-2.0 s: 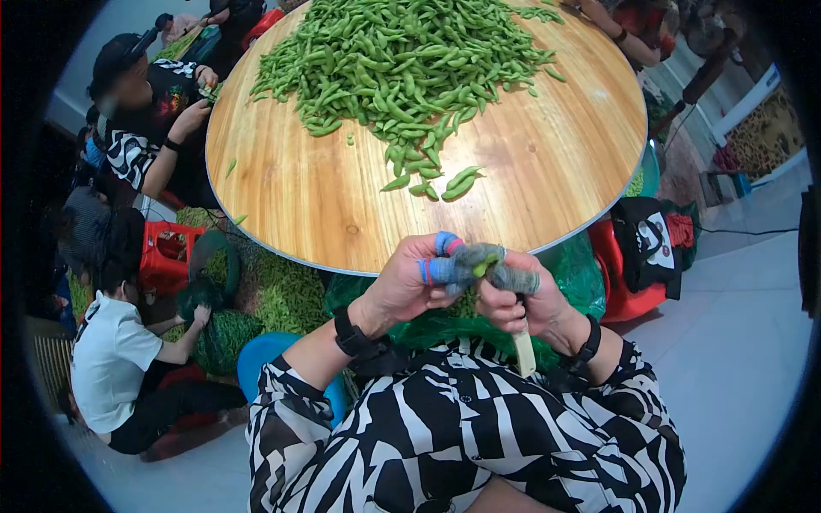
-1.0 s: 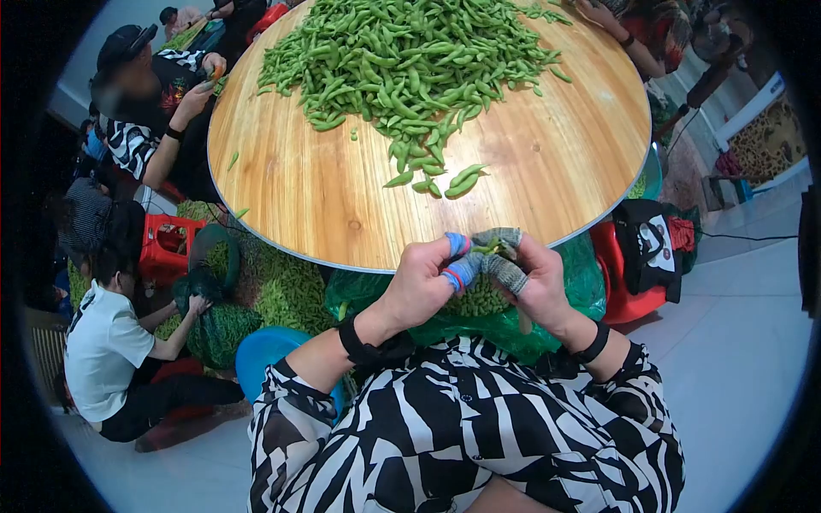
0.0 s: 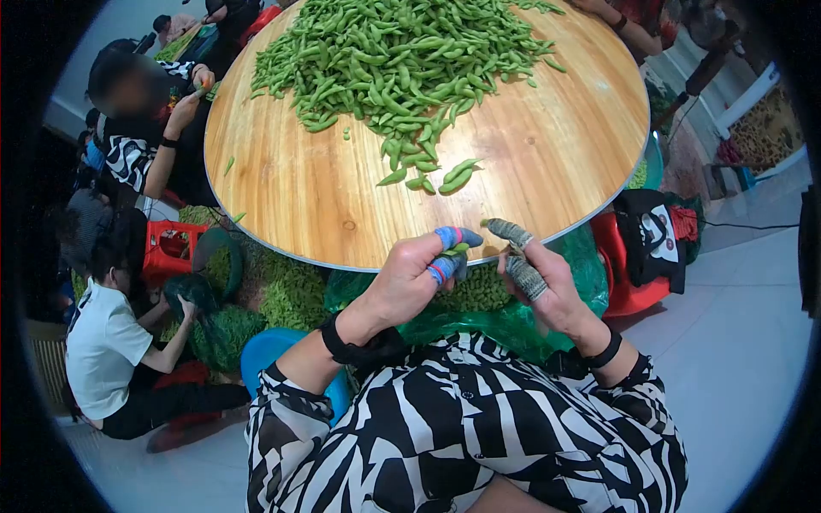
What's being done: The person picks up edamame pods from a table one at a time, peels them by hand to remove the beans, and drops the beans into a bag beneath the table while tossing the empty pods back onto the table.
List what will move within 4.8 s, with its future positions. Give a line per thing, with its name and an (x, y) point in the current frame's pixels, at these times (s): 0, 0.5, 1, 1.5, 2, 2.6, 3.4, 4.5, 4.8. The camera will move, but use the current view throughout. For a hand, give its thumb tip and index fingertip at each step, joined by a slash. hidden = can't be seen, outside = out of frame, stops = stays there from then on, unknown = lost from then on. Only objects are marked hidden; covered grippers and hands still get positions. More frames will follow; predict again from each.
small knife with cream handle: (540, 321) (514, 331) (519, 326) hidden hidden (570, 281) (540, 323) (518, 332) (526, 331)
green edamame pod: (458, 249) (472, 255) (471, 260) (476, 255) (411, 269) hidden hidden hidden hidden
green edamame pod: (454, 183) (454, 183) (454, 183) (454, 183) (454, 183) (456, 180) (472, 228) (489, 234) (492, 242)
left hand: (457, 260)/(477, 238) (469, 265)/(475, 256) (462, 267)/(467, 257) (472, 262)/(476, 258) (403, 280)/(408, 266) (439, 204)/(438, 195) (459, 245)/(459, 235) (474, 252)/(476, 230) (474, 255)/(473, 238)
right hand: (507, 265)/(495, 231) (487, 277)/(469, 234) (486, 278)/(463, 252) (482, 277)/(482, 238) (495, 267)/(484, 245) (496, 296)/(488, 280) (502, 259)/(491, 224) (505, 260)/(476, 239) (502, 261)/(479, 248)

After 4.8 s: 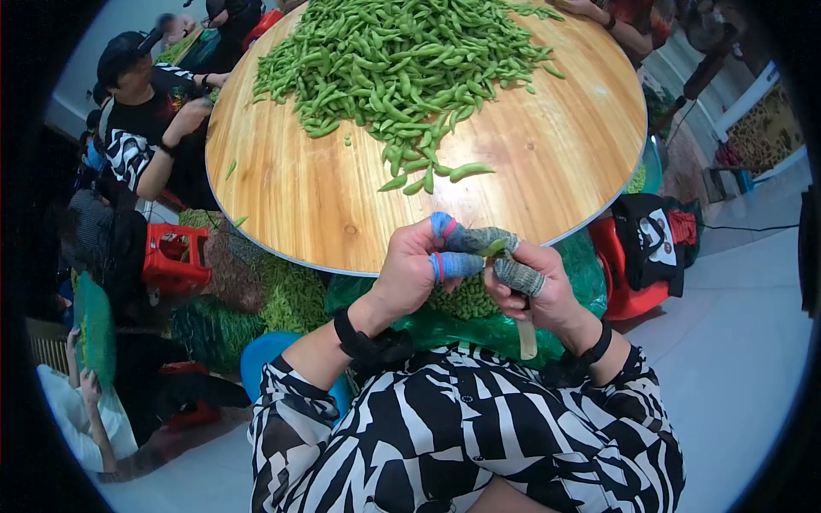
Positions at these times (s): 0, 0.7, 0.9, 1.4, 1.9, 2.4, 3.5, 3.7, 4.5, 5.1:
small knife with cream handle: (526, 335) (532, 350) (527, 347) hidden hidden hidden hidden hidden (569, 305) hidden
green edamame pod: (493, 248) (489, 247) (489, 231) (496, 249) (487, 263) (486, 269) (458, 251) hidden hidden hidden
left hand: (474, 261)/(474, 244) (471, 266)/(465, 253) (469, 247)/(467, 247) (465, 276)/(477, 253) (471, 293)/(479, 274) (467, 287)/(474, 270) (429, 266)/(448, 249) (322, 263)/(339, 236) (463, 310)/(465, 295) (470, 320)/(477, 307)
right hand: (502, 267)/(480, 254) (512, 237)/(498, 266) (512, 236)/(491, 255) (488, 274)/(511, 221) (493, 284)/(494, 244) (498, 282)/(493, 254) (512, 287)/(509, 271) (521, 307)/(523, 298) (506, 313)/(508, 300) (502, 333)/(506, 311)

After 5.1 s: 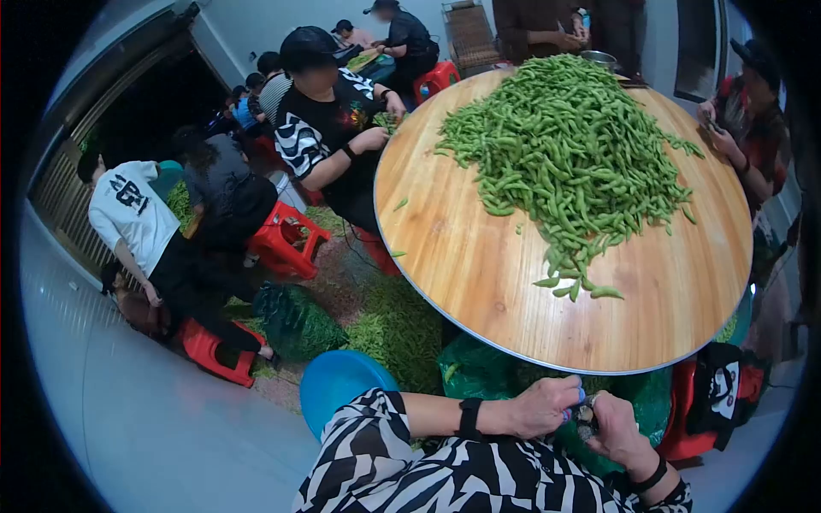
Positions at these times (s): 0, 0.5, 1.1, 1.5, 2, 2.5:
small knife with cream handle: hidden hidden (586, 444) (596, 421) (591, 421) (602, 416)
green edamame pod: (546, 282) (546, 282) (546, 280) (570, 313) (585, 340) (585, 347)
left hand: (563, 411)/(573, 403) (574, 411)/(584, 396) (543, 290)/(543, 280) (568, 321)/(567, 314) (576, 343)/(583, 338) (577, 345)/(585, 338)
right hand: (581, 430)/(594, 413) (593, 413)/(599, 403) (602, 383)/(593, 381) (609, 356)/(599, 330) (601, 359)/(588, 334) (594, 368)/(588, 336)

